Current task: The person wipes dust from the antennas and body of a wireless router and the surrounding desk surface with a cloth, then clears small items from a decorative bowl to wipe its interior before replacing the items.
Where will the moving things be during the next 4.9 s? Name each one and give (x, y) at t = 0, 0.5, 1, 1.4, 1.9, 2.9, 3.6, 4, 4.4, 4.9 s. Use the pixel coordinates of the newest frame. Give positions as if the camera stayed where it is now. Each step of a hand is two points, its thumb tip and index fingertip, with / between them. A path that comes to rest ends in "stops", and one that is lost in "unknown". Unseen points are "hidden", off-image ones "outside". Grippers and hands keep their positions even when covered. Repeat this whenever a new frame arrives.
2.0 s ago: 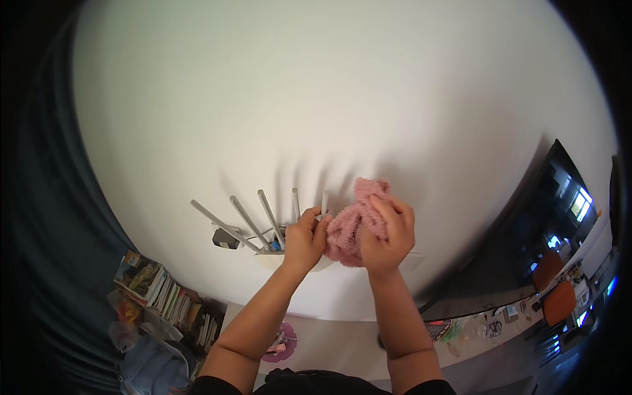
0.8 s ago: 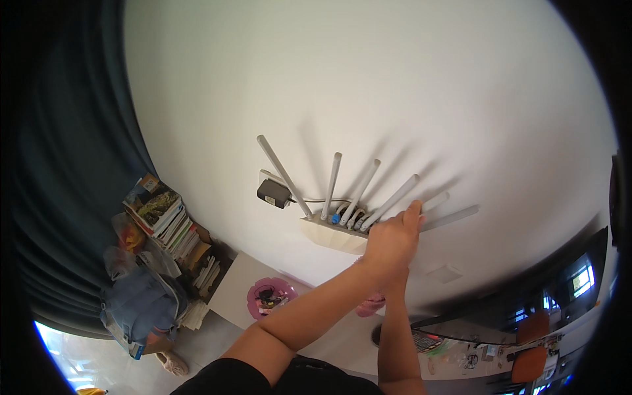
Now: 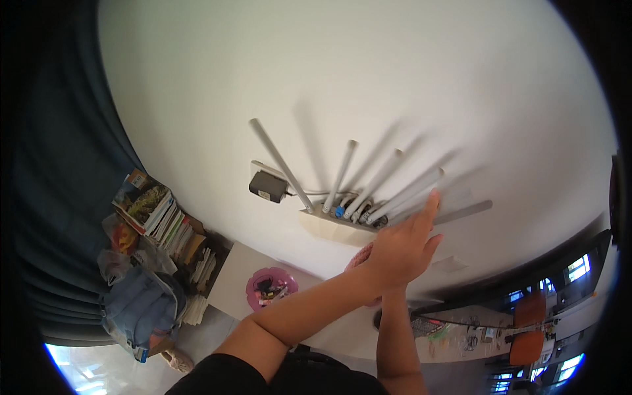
pink fluffy cloth: (359, 261) (366, 271) (364, 269) (362, 268) (353, 275) (339, 275) (347, 276) (314, 233) (306, 230) (303, 243)
left hand: (437, 237)/(437, 200) (288, 216)/(298, 223) (295, 211)/(313, 226) (292, 211)/(314, 224) (305, 222)/(318, 228) (303, 214)/(319, 221) (295, 209)/(303, 229) (305, 209)/(328, 216) (306, 211)/(319, 216) (293, 229)/(303, 227)
right hand: (370, 251)/(385, 242) (380, 242)/(403, 234) (378, 245)/(400, 235) (378, 250)/(396, 240) (377, 255)/(398, 249) (364, 258)/(381, 257) (359, 261)/(391, 254) (314, 236)/(321, 223) (307, 235)/(306, 220) (308, 238)/(315, 223)

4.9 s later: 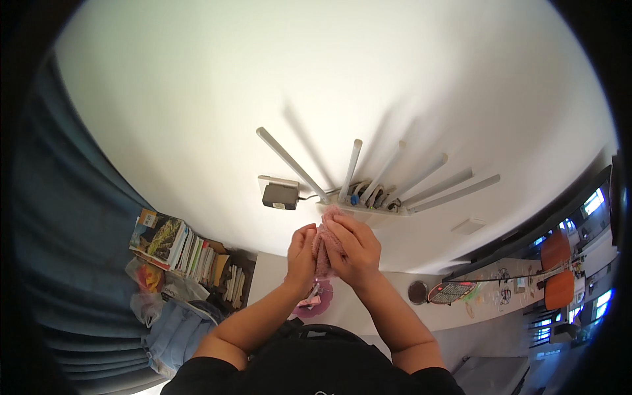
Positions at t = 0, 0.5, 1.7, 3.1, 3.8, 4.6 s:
pink fluffy cloth: (325, 242) (311, 233) (273, 184) (294, 179) (260, 144) (346, 202)
left hand: (312, 230)/(320, 225) (311, 208)/(295, 195) (262, 120)/(255, 127) (298, 181)/(271, 164) (248, 121)/(250, 106) (352, 194)/(322, 172)
right hand: (329, 237)/(332, 222) (334, 228)/(340, 211) (289, 220)/(311, 182) (303, 216)/(315, 185) (303, 208)/(317, 180) (348, 222)/(362, 207)

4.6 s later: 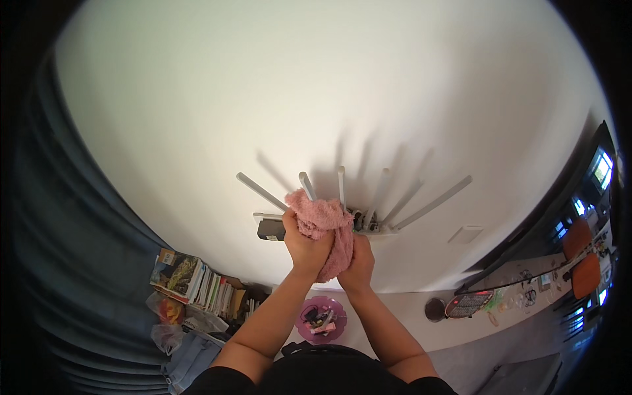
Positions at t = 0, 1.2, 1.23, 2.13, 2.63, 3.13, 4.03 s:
pink fluffy cloth: (326, 227) (298, 261) (314, 270) (351, 203) (338, 211) (379, 235) (393, 234)
left hand: (330, 220)/(301, 203) (295, 260)/(280, 238) (312, 266)/(295, 240) (327, 206)/(325, 178) (346, 222)/(342, 193) (358, 230)/(339, 192) (370, 231)/(366, 198)
right hand: (333, 246)/(345, 230) (337, 270)/(356, 237) (335, 271)/(353, 238) (354, 193)/(369, 157) (340, 204)/(333, 180) (377, 224)/(374, 200) (395, 216)/(403, 199)

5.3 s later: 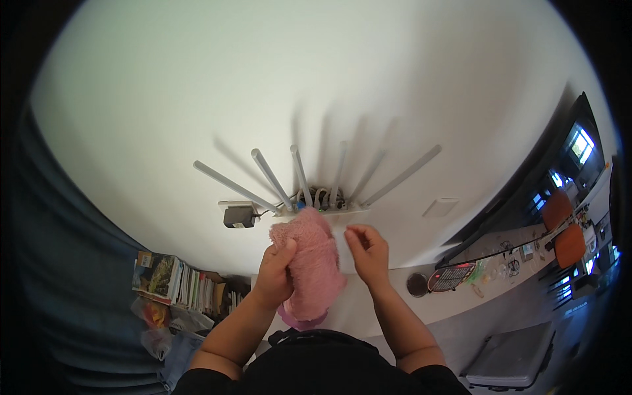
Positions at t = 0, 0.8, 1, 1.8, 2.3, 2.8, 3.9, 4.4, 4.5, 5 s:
pink fluffy cloth: (311, 265) (314, 196) (320, 187) (335, 170) (276, 234) (216, 189) (290, 234) (332, 241) (327, 235) (337, 259)
left hand: (293, 241)/(309, 231) (341, 190)/(314, 185) (343, 178)/(315, 173) (350, 145)/(312, 134) (282, 208)/(257, 198) (237, 178)/(195, 169) (283, 260)/(272, 247) (284, 255)/(278, 244) (290, 255)/(285, 244) (297, 252)/(292, 241)
right hand: (349, 233)/(348, 232) (344, 210)/(345, 190) (343, 208)/(347, 188) (341, 208)/(347, 192) (349, 216)/(366, 189) (312, 241)/(321, 219) (290, 235)/(286, 226) (344, 229)/(342, 216) (326, 234)/(323, 220) (351, 238)/(347, 228)

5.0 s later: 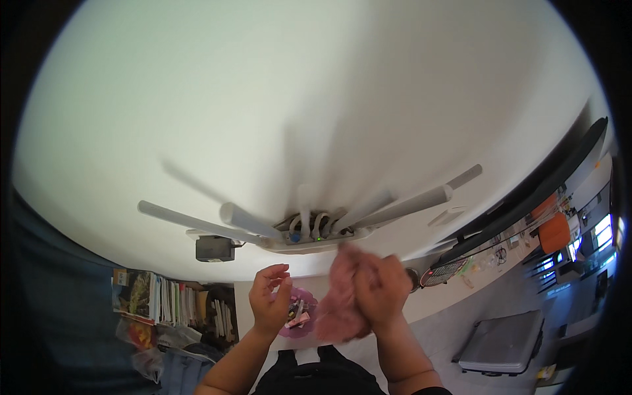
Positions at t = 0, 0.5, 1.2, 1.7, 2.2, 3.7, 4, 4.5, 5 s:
pink fluffy cloth: (343, 296) (351, 257) (376, 255) (364, 257) (360, 236) (366, 279) (370, 264) (391, 271) (399, 253)
left hand: (289, 280)/(281, 268) (310, 279)/(304, 266) (333, 271)/(329, 261) (329, 259)/(327, 255) (330, 264)/(326, 258) (362, 276)/(356, 261) (358, 257)/(365, 241) (390, 293)/(392, 259) (368, 253)/(367, 227)
right hand: (357, 269)/(353, 258) (362, 240)/(367, 223) (384, 237)/(379, 222) (380, 242)/(373, 228) (356, 254)/(353, 235) (373, 268)/(374, 256) (370, 261)/(369, 248) (395, 259)/(385, 250) (393, 224)/(390, 228)

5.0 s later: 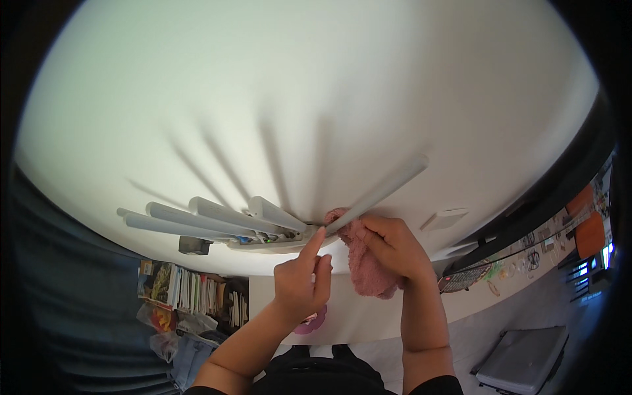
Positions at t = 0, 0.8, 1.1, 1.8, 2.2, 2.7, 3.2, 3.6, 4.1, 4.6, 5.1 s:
pink fluffy cloth: (367, 262) (353, 272) (349, 269) (366, 291) (320, 278) (331, 298) (293, 291) (248, 300) (248, 303) (263, 303) (280, 322)
left hand: (327, 259)/(321, 232) (338, 251)/(322, 218) (343, 257)/(321, 222) (325, 279)/(310, 264) (312, 281)/(296, 266) (306, 280)/(288, 254) (283, 274)/(269, 256) (255, 272)/(242, 259) (246, 275)/(235, 261) (252, 273)/(244, 258) (255, 273)/(247, 260)
right hand: (360, 229)/(360, 233) (348, 234)/(345, 222) (349, 238)/(351, 225) (368, 267)/(366, 255) (332, 243)/(328, 229) (333, 261)/(330, 245) (296, 268)/(288, 249) (261, 281)/(250, 257) (254, 277)/(248, 265) (276, 265)/(271, 250) (283, 281)/(283, 272)

